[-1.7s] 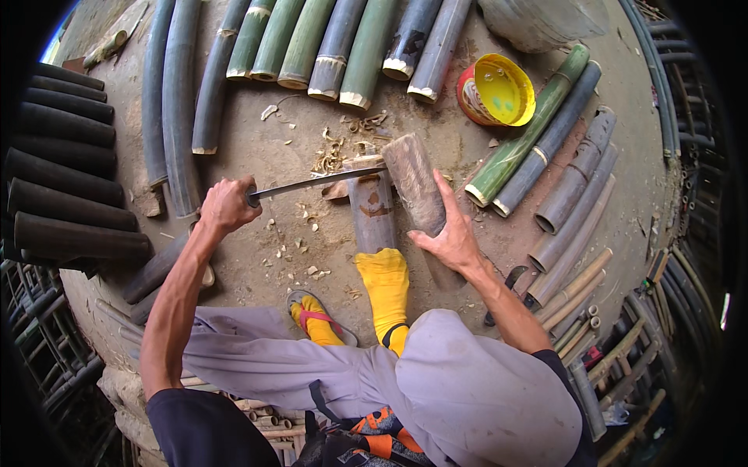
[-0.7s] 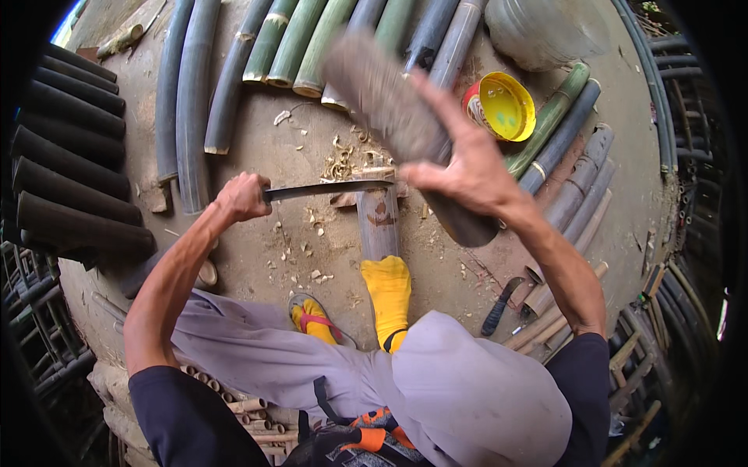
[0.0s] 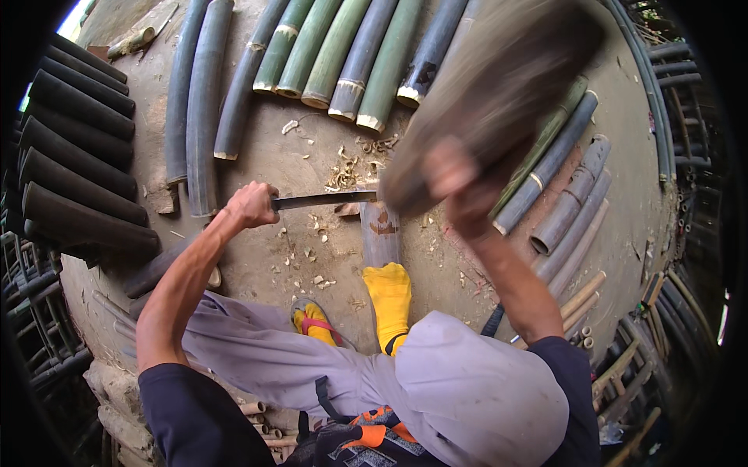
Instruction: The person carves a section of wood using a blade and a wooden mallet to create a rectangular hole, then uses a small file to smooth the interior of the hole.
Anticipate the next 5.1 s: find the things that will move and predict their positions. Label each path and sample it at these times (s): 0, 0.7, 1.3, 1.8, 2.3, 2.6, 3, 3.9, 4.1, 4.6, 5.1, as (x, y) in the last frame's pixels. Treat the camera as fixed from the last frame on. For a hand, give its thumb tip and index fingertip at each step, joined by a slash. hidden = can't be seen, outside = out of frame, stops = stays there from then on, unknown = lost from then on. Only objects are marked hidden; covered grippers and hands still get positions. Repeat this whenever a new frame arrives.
long machete with dark handle: (320, 200) (315, 206) (321, 212) (327, 220) (328, 245) (326, 237) (329, 233) (327, 227) (324, 227) (311, 201) (320, 198)
wooden log mallet: (491, 99) (406, 197) (441, 259) (452, 250) (454, 253) (414, 301) (390, 301) (368, 325) (390, 252) (458, 224) (430, 226)
left hand: (271, 217)/(272, 204) (270, 226)/(270, 213) (276, 237)/(273, 227) (291, 251)/(290, 241) (284, 251)/(280, 238) (278, 237)/(277, 228) (274, 228)/(279, 218) (274, 226)/(278, 216) (275, 227)/(276, 218) (269, 222)/(268, 206) (272, 215)/(267, 204)
right hand: (400, 170)/(445, 84) (408, 234)/(426, 175) (436, 287)/(458, 251) (437, 275)/(465, 242) (441, 281)/(470, 245) (441, 305)/(437, 274) (428, 279)/(399, 249) (413, 305)/(385, 272) (427, 273)/(413, 227) (448, 258)/(480, 203) (428, 253)/(452, 197)

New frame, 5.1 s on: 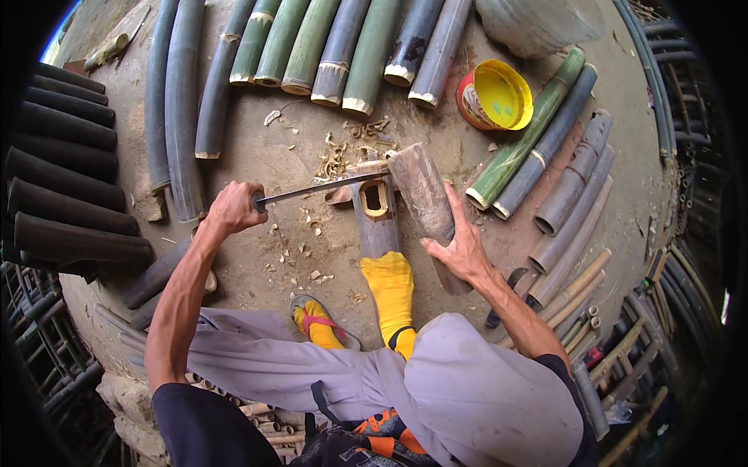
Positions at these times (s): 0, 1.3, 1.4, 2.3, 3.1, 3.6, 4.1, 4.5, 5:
long machete with dark handle: (310, 190) (309, 192) (306, 194) (309, 196) (317, 202) (326, 221) (326, 234) (323, 235) (320, 230)
wooden log mallet: (429, 214) (405, 180) (394, 148) (385, 134) (438, 196) (457, 238) (449, 242) (423, 249) (393, 286)
left hand: (261, 213)/(256, 201) (260, 213)/(262, 199) (257, 216)/(258, 203) (260, 218)/(258, 208) (268, 231)/(267, 216) (277, 237)/(273, 226) (274, 242)/(270, 232) (270, 245)/(269, 231) (266, 239)/(266, 228)
right hand: (428, 243)/(450, 181) (412, 204)/(408, 134) (406, 188)/(415, 99) (391, 185)/(416, 90) (431, 226)/(463, 163) (444, 265)/(478, 221) (436, 271)/(466, 225) (430, 284)/(446, 236) (427, 288)/(403, 254)

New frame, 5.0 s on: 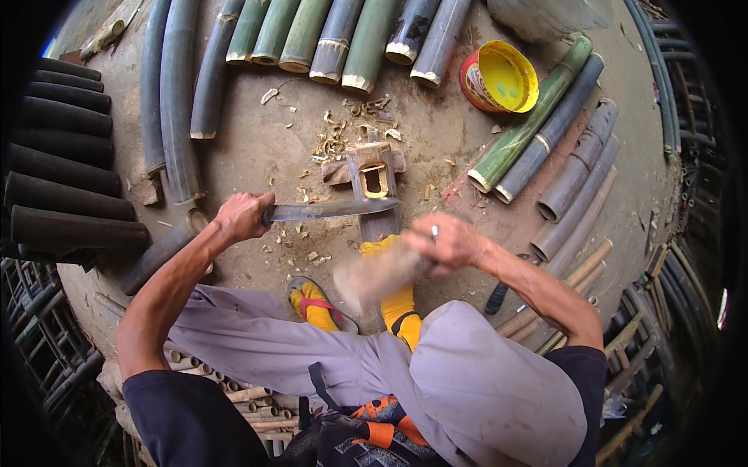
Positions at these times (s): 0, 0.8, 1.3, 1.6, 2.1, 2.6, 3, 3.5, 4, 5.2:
long machete with dark handle: (318, 210) (320, 204) (316, 201) (319, 206) (318, 224) (323, 235) (312, 174) (318, 170) (313, 174) (317, 187)
wooden log mallet: (392, 269) (378, 282) (393, 209) (462, 185) (480, 195) (487, 204) (482, 200) (472, 188) (440, 155) (467, 206)
left hand: (263, 220)/(263, 208) (263, 213)/(263, 203) (263, 210)/(265, 197) (268, 218)/(264, 202) (273, 256)/(270, 226) (270, 262)/(270, 230) (265, 202)/(262, 183) (269, 195)/(261, 182) (267, 197)/(261, 188) (273, 208)/(266, 197)
right hand: (427, 271)/(403, 235) (420, 280)/(396, 251) (423, 236)/(422, 191) (458, 216)/(480, 179) (473, 226)/(493, 189) (478, 234)/(500, 199) (471, 229)/(493, 196) (465, 226)/(489, 175) (444, 192)/(459, 110) (461, 228)/(487, 177)

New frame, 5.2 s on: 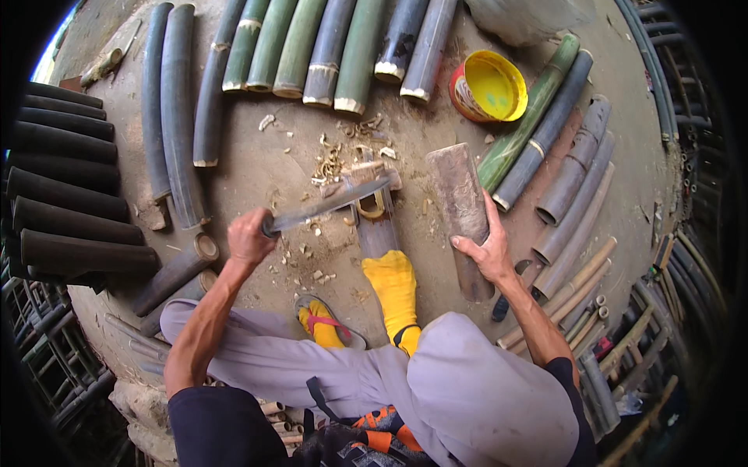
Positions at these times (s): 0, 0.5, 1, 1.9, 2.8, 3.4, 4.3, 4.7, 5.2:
long machete with dark handle: (318, 209) (326, 225) (326, 218) (304, 201) (313, 204) (319, 198) (324, 221) (297, 180) (342, 231)
wooden log mallet: (463, 219) (427, 251) (392, 273) (435, 178) (467, 159) (455, 188) (397, 251) (439, 231) (464, 256)
left hand: (277, 231)/(269, 221) (273, 230)/(273, 222) (270, 221)/(273, 213) (260, 232)/(257, 218) (274, 232)/(271, 219) (275, 225)/(275, 209) (274, 227)/(277, 220) (323, 219)/(319, 213) (294, 235)/(291, 228)
right hand: (457, 241)/(481, 189) (443, 285)/(449, 241) (417, 260)/(379, 260) (445, 216)/(461, 144) (460, 191)/(487, 127) (436, 233)/(458, 165) (412, 283)/(417, 240) (427, 257)/(459, 216) (450, 286)/(480, 255)

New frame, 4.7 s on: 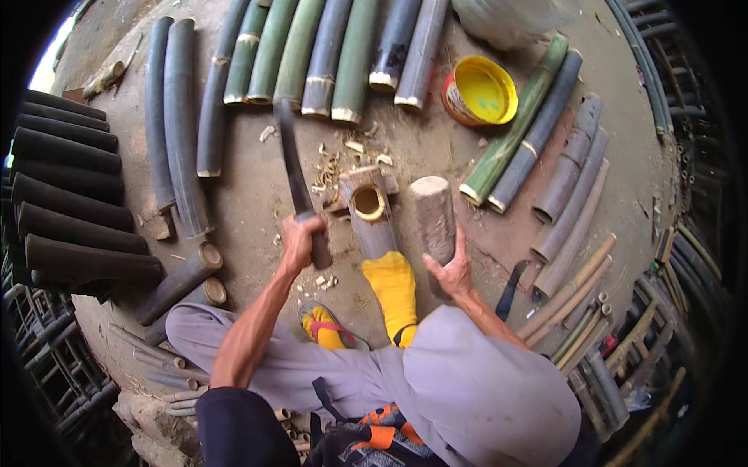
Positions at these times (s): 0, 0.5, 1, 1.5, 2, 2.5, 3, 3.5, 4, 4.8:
long machete with dark handle: (298, 187) (342, 235) (330, 228) (377, 145) (536, 213) (517, 214) stops
wooden log mallet: (437, 233) (464, 257) (402, 266) (441, 241) (449, 239) stops
small curved knife with black handle: (510, 290) (510, 290) (510, 290) (510, 290) (510, 289) (510, 289) (510, 313) (491, 109) (419, 233) (410, 253)
left hand: (324, 224)/(319, 219) (296, 241)/(293, 235) (282, 238)/(281, 233) (405, 227)/(391, 217) (359, 204)/(341, 206) (342, 215)/(339, 216) (371, 225)/(348, 209) (348, 223)/(338, 211) (406, 229)/(425, 226) (355, 216)/(345, 209)
right hand: (426, 259)/(456, 218) (450, 287)/(478, 255) (417, 269)/(415, 228) (426, 283)/(453, 235) (506, 243)/(522, 247) (503, 294)/(520, 289) (498, 323)/(512, 315) (509, 130)/(504, 110) (449, 263)/(428, 222) (411, 279)/(406, 240)

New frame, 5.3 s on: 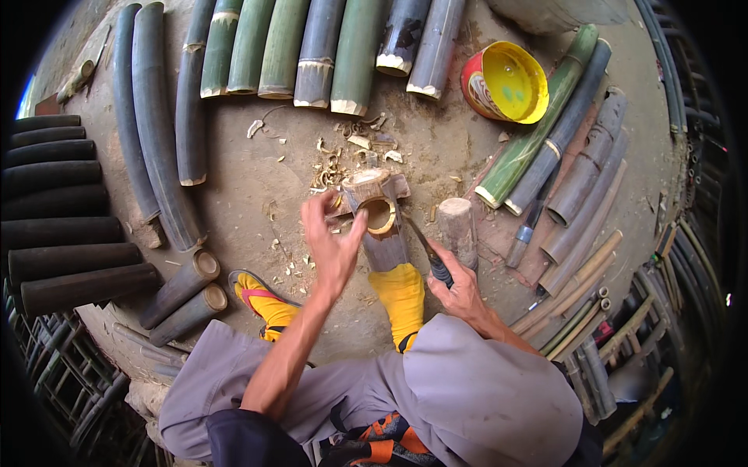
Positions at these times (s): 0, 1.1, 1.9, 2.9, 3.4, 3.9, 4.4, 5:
small curved knife with black handle: (431, 255) (421, 224) (414, 213) (396, 213) (415, 210) (351, 280) (320, 276) (306, 235)
left hand: (369, 220)/(346, 198) (404, 216)/(422, 207) (393, 206)/(414, 203) (380, 213)/(396, 198) (432, 275)/(423, 253) (366, 299)/(355, 286) (320, 289)/(310, 272) (293, 264)/(288, 243)
right hand: (431, 282)/(431, 241) (444, 222)/(419, 208) (426, 224)/(409, 201) (416, 219)/(396, 196) (436, 244)/(430, 196) (358, 278)/(355, 270) (332, 258)/(315, 250) (325, 241)/(306, 228)

